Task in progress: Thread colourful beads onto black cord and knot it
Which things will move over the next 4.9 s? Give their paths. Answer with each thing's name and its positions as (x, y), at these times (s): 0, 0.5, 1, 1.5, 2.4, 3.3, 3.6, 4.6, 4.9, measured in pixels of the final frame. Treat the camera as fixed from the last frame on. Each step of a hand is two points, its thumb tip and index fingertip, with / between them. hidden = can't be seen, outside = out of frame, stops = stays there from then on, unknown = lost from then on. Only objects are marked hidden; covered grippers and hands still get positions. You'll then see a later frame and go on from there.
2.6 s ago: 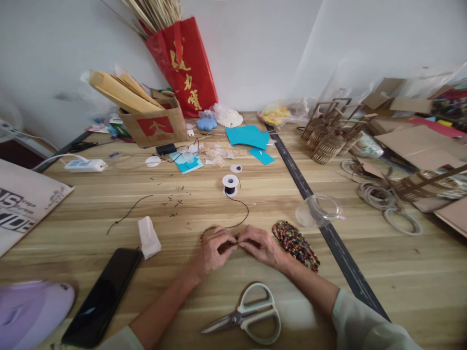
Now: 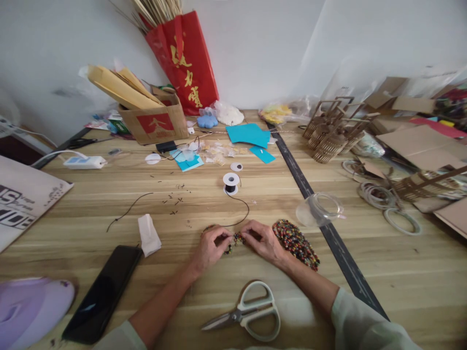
right hand: (242, 234)/(241, 237) (243, 234)/(241, 237) (246, 234)/(242, 234) (246, 238)/(246, 239) (248, 244)/(245, 245) stops

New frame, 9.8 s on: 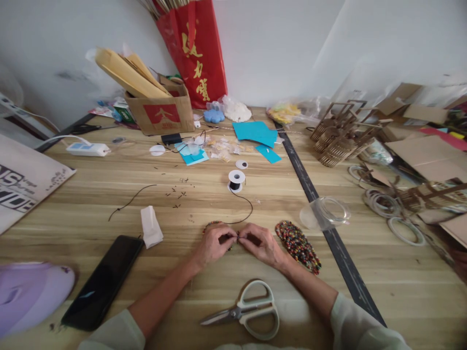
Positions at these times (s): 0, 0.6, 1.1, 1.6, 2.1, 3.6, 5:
right hand: (240, 240)/(240, 242) (243, 239)/(241, 242) (243, 239)/(242, 242) (243, 239)/(241, 242) (250, 231)/(249, 233) (243, 240)/(241, 241) (243, 240)/(240, 240)

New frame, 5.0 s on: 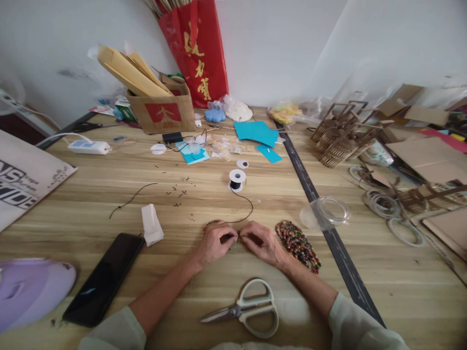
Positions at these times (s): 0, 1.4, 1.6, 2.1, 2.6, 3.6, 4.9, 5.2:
colourful beaded bracelet on black cord: (228, 238) (228, 238) (229, 238) (229, 239) (230, 239) (231, 243) (212, 240) (209, 240)
left hand: (236, 236)/(238, 241) (236, 237)/(238, 241) (236, 237)/(238, 241) (237, 237)/(239, 241) (237, 236)/(241, 238) (226, 233)/(238, 232) (218, 223)/(217, 228) (216, 222)/(215, 227)
right hand: (243, 239)/(240, 238) (242, 239)/(240, 240) (242, 240)/(240, 240) (241, 240)/(239, 239) (243, 239)/(241, 239) (243, 238)/(238, 237) (225, 222)/(223, 225) (224, 221)/(222, 221)

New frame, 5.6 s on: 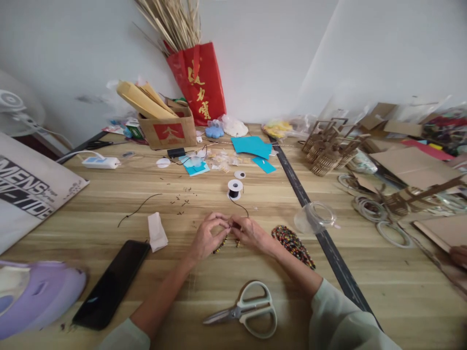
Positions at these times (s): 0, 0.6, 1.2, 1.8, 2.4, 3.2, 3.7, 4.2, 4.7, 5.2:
colourful beaded bracelet on black cord: (223, 241) (224, 241) (231, 240) (228, 242) (237, 249) (236, 252) (237, 252) (238, 254) (241, 252) (237, 249)
left hand: (229, 229)/(229, 231) (233, 230)/(232, 233) (231, 234)/(234, 233) (229, 231)/(228, 236) (247, 239)/(242, 245) (242, 241)/(237, 245) (243, 241)/(238, 247) (243, 243)/(240, 247) (244, 245)/(240, 247) (241, 240)/(236, 242)
right hand: (232, 230)/(229, 231) (232, 233)/(230, 233) (235, 229)/(231, 230) (231, 231)/(229, 232) (247, 236)/(246, 238) (245, 234)/(242, 234) (241, 242)/(237, 239) (245, 239)/(243, 244) (249, 235)/(248, 240) (248, 235)/(247, 237)

